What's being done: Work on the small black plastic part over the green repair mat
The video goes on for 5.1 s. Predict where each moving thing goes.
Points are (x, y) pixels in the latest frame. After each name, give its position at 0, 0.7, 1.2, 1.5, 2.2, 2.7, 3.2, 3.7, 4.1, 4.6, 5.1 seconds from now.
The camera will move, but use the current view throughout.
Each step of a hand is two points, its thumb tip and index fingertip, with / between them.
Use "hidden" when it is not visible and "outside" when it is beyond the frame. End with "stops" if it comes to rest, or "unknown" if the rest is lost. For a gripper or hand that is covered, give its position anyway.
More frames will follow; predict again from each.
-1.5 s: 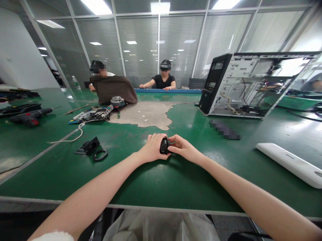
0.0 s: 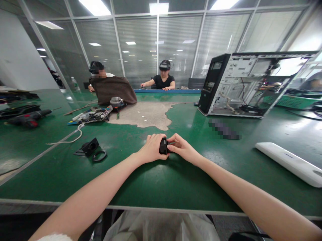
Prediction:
right hand: (169, 147)/(170, 143) (168, 146)/(168, 140) (168, 147)/(169, 142) (169, 152)/(170, 144) (169, 149)/(170, 143) (169, 152)/(169, 144) (169, 153)/(170, 144) (168, 150)/(168, 143) (168, 146)/(168, 141) stops

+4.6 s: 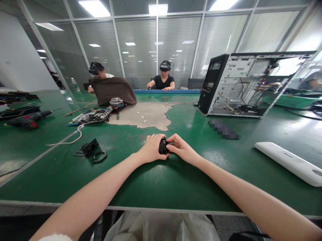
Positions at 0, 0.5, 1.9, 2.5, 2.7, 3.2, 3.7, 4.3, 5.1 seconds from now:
small round black plastic part: (163, 146) (163, 146) (163, 146) (164, 149) (163, 148) (137, 139) (111, 134) stops
black plastic bracket with ring: (93, 150) (93, 150) (93, 150) (93, 150) (93, 150) (93, 150) (93, 150) (113, 152) (168, 143)
left hand: (167, 155)/(167, 139) (167, 155)/(167, 139) (168, 155)/(166, 139) (170, 156)/(171, 144) (168, 153)/(169, 144) (140, 144)/(142, 138) unknown
right hand: (168, 146)/(168, 143) (168, 146)/(169, 144) (172, 144)/(173, 139) (166, 148)/(168, 144) (164, 147)/(165, 145) (170, 144)/(170, 143) (168, 149)/(167, 149) (166, 151)/(165, 151) (168, 146)/(168, 140)

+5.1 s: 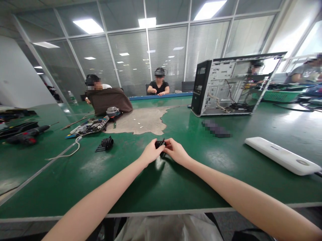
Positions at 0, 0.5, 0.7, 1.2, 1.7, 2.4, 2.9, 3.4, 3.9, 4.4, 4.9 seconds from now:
black plastic bracket with ring: (160, 147) (159, 150) (158, 154) (159, 151) stops
left hand: (164, 145)/(159, 139) (160, 159)/(162, 144) (160, 162)/(164, 144) (162, 157)/(163, 146) (163, 156)/(164, 139) stops
right hand: (163, 150)/(163, 144) (166, 154)/(163, 147) (167, 157)/(162, 149) (166, 155)/(164, 147) (165, 153)/(164, 145) (166, 155)/(165, 147) (166, 152)/(165, 147) (165, 151)/(166, 147) (165, 151)/(166, 147) (165, 155)/(165, 146) (166, 154)/(166, 147)

